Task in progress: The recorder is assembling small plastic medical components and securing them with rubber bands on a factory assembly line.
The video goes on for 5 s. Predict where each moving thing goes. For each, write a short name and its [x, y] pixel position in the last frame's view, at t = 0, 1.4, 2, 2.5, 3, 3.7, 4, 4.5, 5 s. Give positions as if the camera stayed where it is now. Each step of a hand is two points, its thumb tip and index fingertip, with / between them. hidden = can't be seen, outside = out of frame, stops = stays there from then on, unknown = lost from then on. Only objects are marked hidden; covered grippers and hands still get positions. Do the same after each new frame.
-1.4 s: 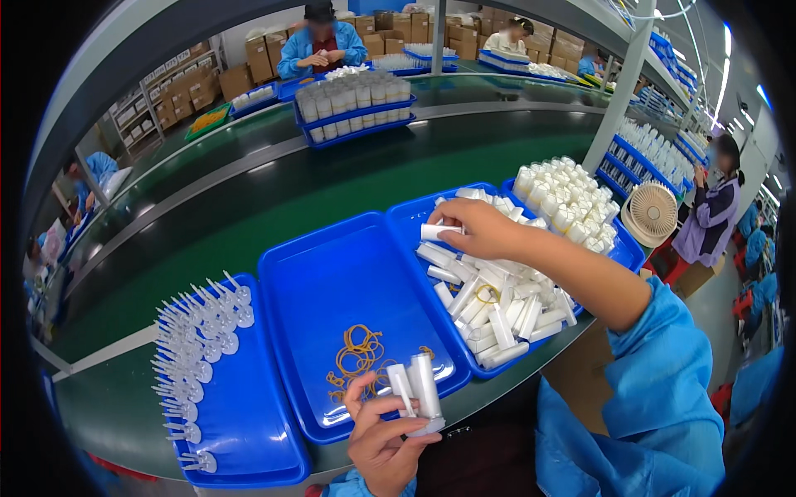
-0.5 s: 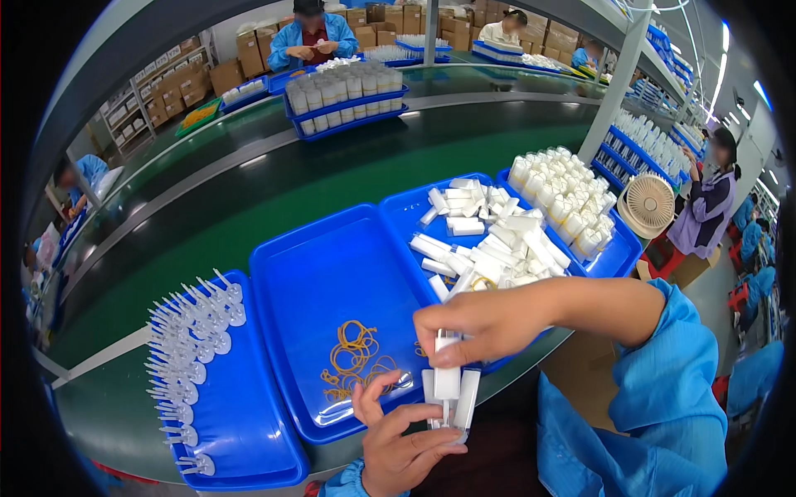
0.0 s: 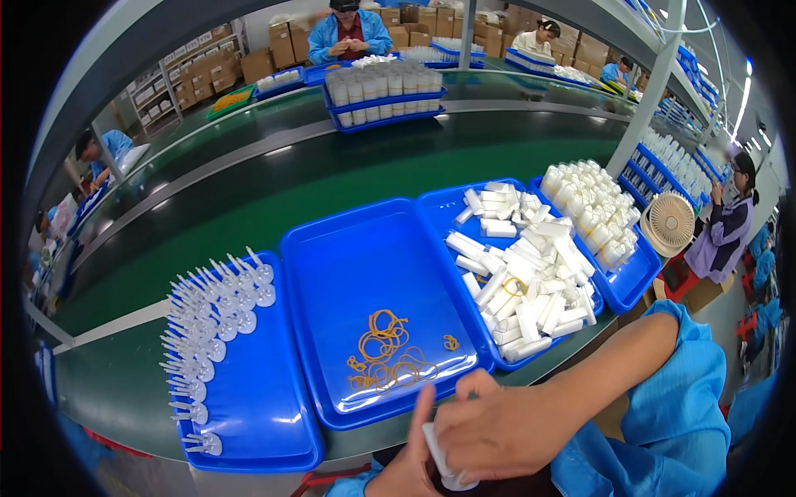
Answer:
clear pronged holder with white tubes: [450, 457] [418, 430] [462, 430] [588, 301] [627, 238] hidden hidden hidden hidden
clear pronged holder: hidden hidden hidden hidden [204, 327] [297, 411] [427, 398] [459, 396] [464, 394]
white plastic tube: hidden hidden hidden hidden hidden hidden [481, 249] [477, 326] [479, 381]
yellow rubber band: hidden [422, 376] [479, 426] hidden hidden hidden hidden hidden hidden
left hand: outside/[455, 426] [442, 422]/[351, 373] [462, 423]/[430, 392] [389, 442]/[388, 410] [206, 348]/[207, 322] [286, 427]/[277, 418] [429, 424]/[415, 402] [453, 414]/[459, 408] [461, 410]/[454, 396]
right hand: [469, 482]/[461, 472] [484, 300]/[437, 345] [486, 446]/[441, 404] [588, 320]/[598, 286] [626, 224]/[631, 229] [496, 242]/[484, 230] [468, 256]/[460, 227] [471, 316]/[458, 311] [474, 379]/[470, 370]

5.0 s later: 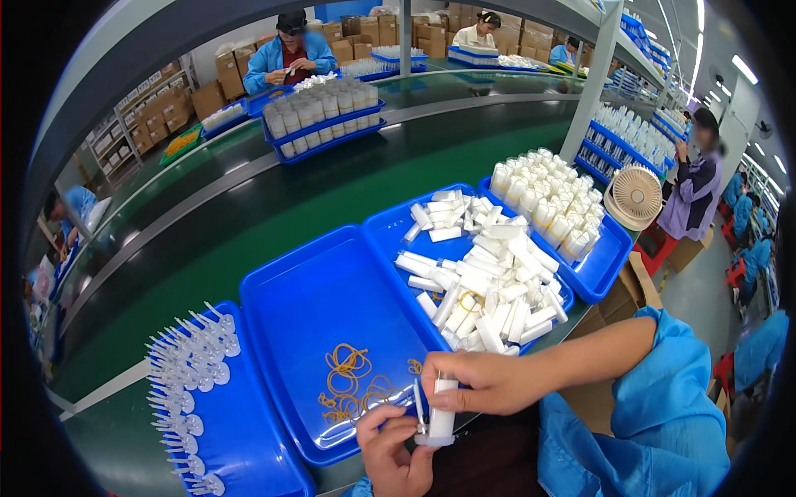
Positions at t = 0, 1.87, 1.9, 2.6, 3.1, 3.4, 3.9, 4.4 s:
clear pronged holder: [432, 420] [423, 413] [424, 414] [414, 411] [399, 415] [432, 408] [424, 409] [430, 408]
white plastic tube: [443, 408] [439, 402] [440, 402] [444, 397] [446, 393] [448, 390] [441, 391] [447, 395]
white plastic tube: hidden [421, 354] [423, 356] [416, 399] [407, 394] hidden hidden hidden
white plastic tube: hidden hidden hidden hidden [408, 234] [417, 308] [413, 338] [426, 365]
left hand: [432, 435]/[420, 425] [427, 430]/[429, 427] [428, 430]/[430, 428] [417, 428]/[401, 421] [409, 440]/[394, 430] [431, 432]/[431, 427] [422, 427]/[424, 425] [425, 431]/[433, 433]
right hand: [436, 407]/[432, 397] [412, 343]/[409, 341] [413, 343]/[412, 341] [404, 378]/[398, 379] [409, 247]/[402, 232] [382, 295]/[389, 296] [387, 302]/[396, 336] [403, 340]/[418, 353]

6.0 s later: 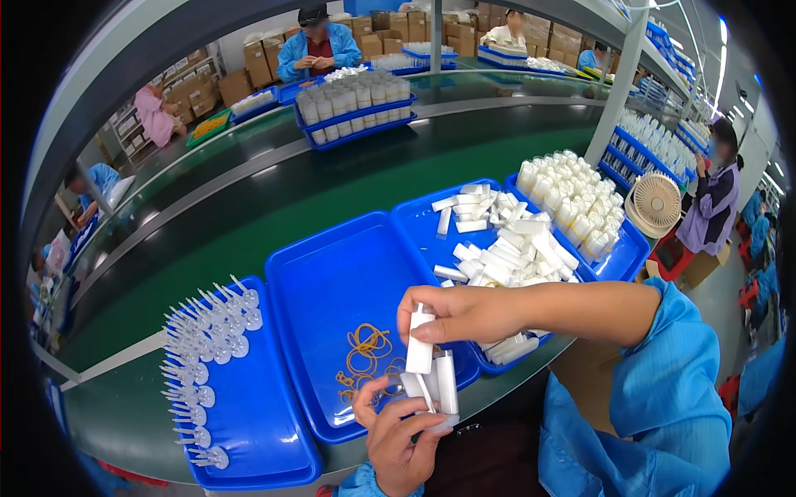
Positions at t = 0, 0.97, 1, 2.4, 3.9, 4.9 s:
clear pronged holder: [434, 395] [451, 438] [450, 441] outside [636, 208] hidden
left hand: [426, 412]/[425, 398] [462, 458]/[420, 446] [463, 461]/[411, 447] outside [231, 396]/[224, 376] [228, 422]/[219, 412]
right hand: [416, 338]/[400, 330] [438, 431]/[441, 425] [439, 435]/[442, 428] [441, 351]/[444, 393] [637, 200]/[647, 194] [449, 208]/[448, 195]

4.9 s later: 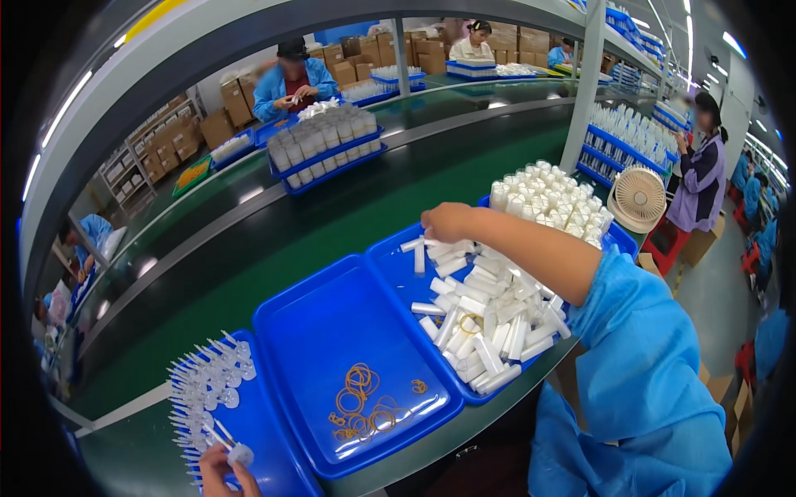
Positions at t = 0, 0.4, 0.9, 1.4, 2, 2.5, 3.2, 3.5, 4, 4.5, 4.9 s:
clear pronged holder: [231, 447] [383, 445] [434, 438] [444, 442] [411, 425] [426, 431] [436, 434] [446, 436] [442, 436] [403, 418] [401, 433]
white plastic tube: hidden [428, 304] [444, 370] [463, 408] [422, 413] [440, 417] [449, 423] [461, 423] [459, 427] hidden hidden
white plastic tube: hidden hidden hidden hidden hidden [416, 352] [433, 374] [445, 379] [442, 403] [396, 405] hidden
left hand: [235, 461]/[226, 453] [390, 469]/[376, 454] [426, 459]/[427, 451] [448, 463]/[445, 458] [419, 447]/[399, 436] [434, 451]/[426, 444] [438, 455]/[440, 451] [442, 450]/[446, 450] [442, 456]/[444, 454] [410, 437]/[391, 433] [389, 451]/[378, 442]
right hand: [427, 239]/[426, 226] [426, 319]/[418, 310] [438, 364]/[427, 357] [461, 412]/[461, 406] [438, 287]/[412, 271] [404, 372]/[377, 299] [423, 385]/[424, 372] [432, 375]/[433, 371] [432, 408]/[434, 394] [396, 321]/[390, 308] [397, 275]/[396, 267]

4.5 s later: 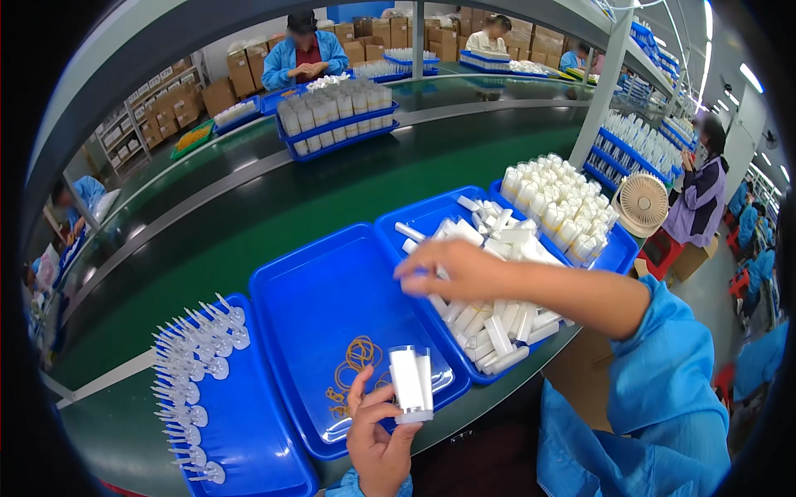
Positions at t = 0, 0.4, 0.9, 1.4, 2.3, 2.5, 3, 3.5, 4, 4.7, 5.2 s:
clear pronged holder: [412, 395] [408, 409] [425, 404] [439, 412] [419, 394] [408, 398] [417, 405] [441, 414] [450, 424] [440, 454] [375, 462]
white plastic tube: [412, 248] [408, 242] [427, 344] [447, 362] [418, 377] [404, 386] hidden hidden hidden hidden hidden
white plastic tube: [409, 232] [409, 232] [409, 232] [409, 232] [409, 232] [412, 225] [406, 267] [434, 363] [451, 388] hidden hidden
left hand: [417, 416]/[400, 410] [395, 431]/[385, 420] [427, 426]/[418, 424] [436, 434]/[431, 430] [412, 420]/[401, 413] [408, 425]/[393, 420] [421, 436]/[412, 434] [445, 443]/[433, 437] [462, 458]/[443, 451] outside/[383, 437] [420, 472]/[398, 453]
right hand: [410, 291]/[403, 278] [406, 248]/[405, 240] [419, 333]/[395, 320] [435, 364]/[438, 352] [415, 373]/[410, 351] [406, 229]/[408, 212] [415, 275]/[401, 263] [457, 377]/[431, 365] [455, 405]/[450, 388] [457, 470]/[443, 451] [345, 379]/[338, 371]

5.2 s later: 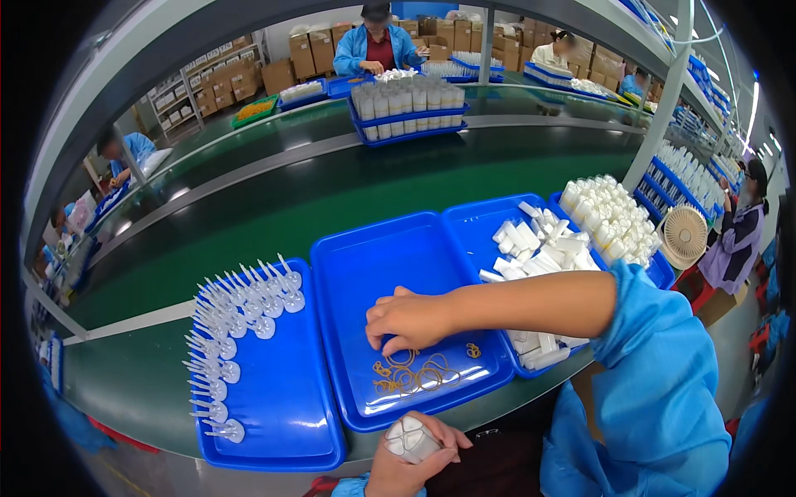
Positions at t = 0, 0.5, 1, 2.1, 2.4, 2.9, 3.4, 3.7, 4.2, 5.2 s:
clear pronged holder: [410, 440] [349, 406] [417, 452] [643, 273] [655, 259] [631, 271] [631, 271] [631, 271] [631, 271] hidden
clear pronged holder: hidden hidden hidden hidden hidden [241, 316] [363, 403] [472, 400] [499, 395] [469, 386]
white plastic tube: hidden hidden hidden hidden hidden hidden hidden [510, 262] [515, 333] [481, 368]
yellow rubber band: hidden [388, 340] [481, 369] hidden hidden hidden hidden hidden hidden hidden
left hand: [458, 452]/[438, 432] [390, 393]/[362, 386] [469, 456]/[415, 380] [387, 421]/[365, 367] [262, 360]/[256, 335] [250, 332]/[247, 320] [373, 424]/[346, 404] [473, 424]/[474, 413] [490, 416]/[497, 408] [470, 409]/[455, 393]
right hand: [391, 358]/[385, 349] [384, 343]/[378, 333] [520, 325]/[513, 361] [629, 308]/[637, 282] [655, 253]/[667, 244] [633, 242]/[640, 234] [510, 244]/[505, 219] [505, 257]/[498, 242] [513, 318]/[490, 310] [508, 252]/[497, 242]

